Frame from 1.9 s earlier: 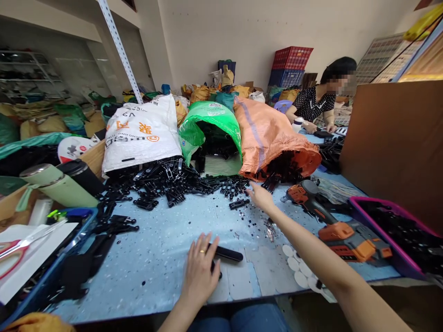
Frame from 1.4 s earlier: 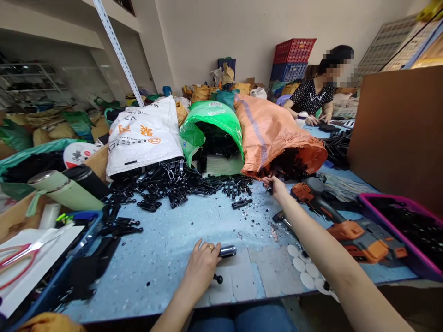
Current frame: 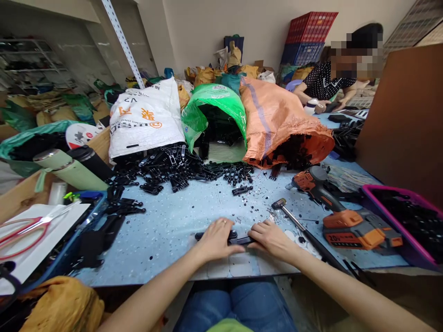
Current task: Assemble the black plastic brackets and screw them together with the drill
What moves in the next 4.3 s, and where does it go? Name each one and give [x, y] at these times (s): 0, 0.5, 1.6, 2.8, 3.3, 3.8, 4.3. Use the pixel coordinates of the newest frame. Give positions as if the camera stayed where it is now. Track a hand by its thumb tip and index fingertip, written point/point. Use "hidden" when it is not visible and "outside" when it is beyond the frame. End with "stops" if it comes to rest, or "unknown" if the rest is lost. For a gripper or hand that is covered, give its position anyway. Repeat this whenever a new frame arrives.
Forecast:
black plastic bracket body: [215, 236] [223, 232] stops
black forked bracket arm: [248, 241] [254, 240] [257, 238] [257, 238] [257, 238] [257, 238] [247, 237]
small black-handled hammer: [305, 231] [305, 231] [305, 231] [301, 225] [269, 214] [273, 203] [296, 210]
left hand: [241, 242]/[234, 224] [236, 173]/[238, 170] [198, 223]/[202, 222] [214, 244]/[216, 230] [241, 264]/[230, 231] [238, 261]/[230, 232] [232, 236]/[222, 234]
right hand: [249, 246]/[252, 239] [254, 222]/[252, 217] [248, 208]/[252, 207] [284, 220]/[290, 219] [256, 216]/[262, 225] [256, 208]/[263, 214] [250, 243]/[262, 237]

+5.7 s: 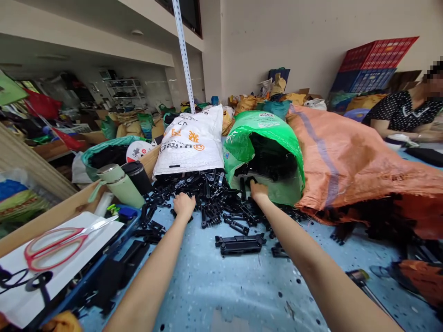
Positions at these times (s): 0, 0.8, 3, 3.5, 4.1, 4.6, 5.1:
black plastic bracket body: [251, 184] [271, 323] outside outside [251, 331] outside [269, 330]
black forked bracket arm: hidden hidden hidden [332, 225] outside outside outside
black ball-end link: [177, 212] [234, 291] hidden outside hidden hidden outside
left hand: [194, 196]/[186, 196] [238, 296]/[238, 278] outside/[271, 320] outside/[272, 329] outside outside [291, 249]/[292, 243]
right hand: [251, 190]/[252, 185] outside/[269, 321] unknown

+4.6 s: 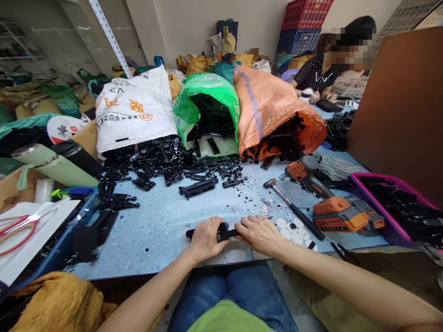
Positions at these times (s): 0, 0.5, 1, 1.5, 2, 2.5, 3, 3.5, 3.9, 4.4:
black plastic bracket body: [206, 232] [222, 224] [222, 224] [220, 224] [219, 223] [221, 223] [224, 236] [212, 214] [200, 191] [196, 192]
black plastic bracket body: [213, 146] [213, 146] [213, 146] [213, 146] [213, 146] [213, 146] [213, 146] [213, 146] [211, 145] [218, 172]
black forked bracket arm: [235, 233] [249, 231] [254, 229] [252, 230] [247, 230] [246, 230] [249, 238] [218, 220] hidden hidden
left hand: [230, 240]/[225, 226] [231, 177]/[233, 174] [240, 177]/[237, 173] [222, 187]/[222, 187] [198, 220]/[202, 218] [203, 224]/[207, 218] [229, 231]/[222, 235] [216, 228]/[214, 204] [187, 184]/[183, 174] [147, 188]/[141, 189]
right hand: [236, 237]/[240, 231] [246, 233]/[246, 227] [245, 178]/[243, 173] [240, 219]/[241, 218] [237, 224]/[236, 224] [240, 226]/[234, 221] [251, 239]/[260, 236] [206, 181]/[206, 177] [210, 147]/[210, 145] [207, 176]/[206, 171]

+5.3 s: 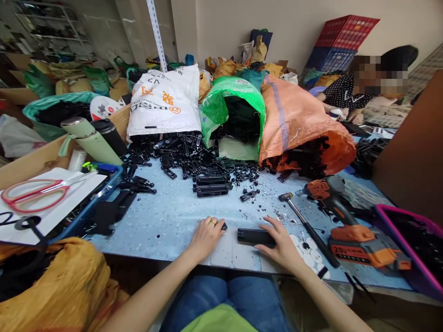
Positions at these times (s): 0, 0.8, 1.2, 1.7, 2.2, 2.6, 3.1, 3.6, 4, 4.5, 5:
black plastic bracket body: [256, 237] [249, 224] [242, 219] [240, 214] [234, 215] [223, 219] [217, 225] [217, 224] [215, 230] [222, 225] [234, 228]
black forked bracket arm: hidden hidden hidden hidden hidden [275, 166] [256, 213] [249, 242] [247, 235] [255, 233] [270, 239]
black ball-end link: [221, 226] [234, 215] [232, 208] [231, 203] [221, 202] [213, 241] [213, 248] [211, 248] [212, 248] [214, 247] [221, 241]
left hand: [225, 230]/[227, 220] [234, 222]/[237, 209] [231, 217]/[236, 202] [228, 204]/[234, 191] [221, 206]/[225, 195] [223, 219]/[236, 216] [237, 220]/[234, 202] [232, 230]/[236, 222] [240, 242]/[235, 224] [248, 231]/[242, 216] [244, 186]/[245, 188]
right hand: [255, 244]/[256, 226] [244, 217]/[238, 201] [239, 217]/[236, 197] [237, 211]/[239, 189] [232, 204]/[229, 191] [271, 166]/[276, 162] [263, 224]/[257, 218] [253, 246]/[255, 242] [251, 239]/[254, 234] [256, 238]/[258, 232] [265, 197]/[262, 195]

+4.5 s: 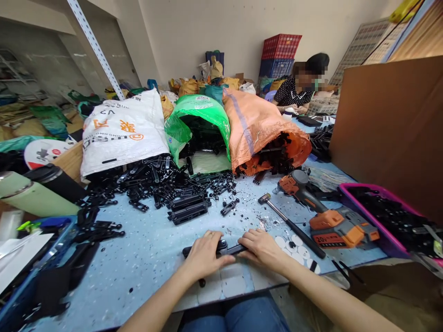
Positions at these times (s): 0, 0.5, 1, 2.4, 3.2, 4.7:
black plastic bracket body: [205, 248] [219, 247] [218, 248] [220, 247] [221, 247] [218, 251]
black forked bracket arm: [239, 248] [255, 250] [255, 250] [250, 252] [254, 250] [256, 254]
black ball-end link: [200, 278] [207, 268] [207, 268] [208, 270] hidden [203, 265]
left hand: [230, 248]/[223, 232] [221, 199]/[222, 200] [194, 243]/[195, 242] [200, 254]/[205, 246] [241, 267]/[234, 245] [209, 268]/[207, 279]
right hand: [240, 253]/[242, 245] [242, 206]/[240, 204] [237, 198]/[234, 196] [240, 247]/[234, 243] [244, 260]/[236, 242] [213, 254]/[194, 246]

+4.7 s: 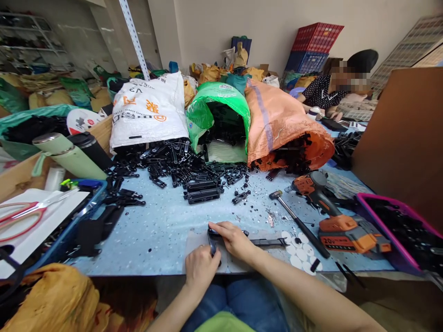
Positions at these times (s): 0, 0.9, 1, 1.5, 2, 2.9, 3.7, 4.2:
black plastic bracket body: [228, 234] [232, 238] [232, 238] [244, 276] [211, 217] [200, 204] stops
black plastic bracket body: hidden hidden hidden hidden hidden [204, 151] [220, 223] [235, 224]
black forked bracket arm: [266, 243] [263, 246] [262, 245] [268, 278] [217, 221] hidden hidden hidden
black ball-end link: [212, 245] [222, 258] [223, 258] hidden hidden hidden hidden hidden
black ball-end link: hidden hidden hidden hidden hidden hidden [167, 182] [218, 217]
left hand: [220, 247]/[217, 256] [229, 249]/[233, 234] [233, 251]/[237, 232] [231, 249]/[234, 266] [221, 228]/[219, 209] [146, 182]/[140, 182] [170, 187]/[171, 180] [218, 220]/[218, 206]
right hand: [225, 236]/[209, 226] [252, 252]/[246, 234] [253, 252]/[250, 234] [270, 258]/[266, 269] [231, 183]/[230, 182] [208, 156]/[209, 151] [224, 230]/[220, 216] [233, 215]/[225, 206]

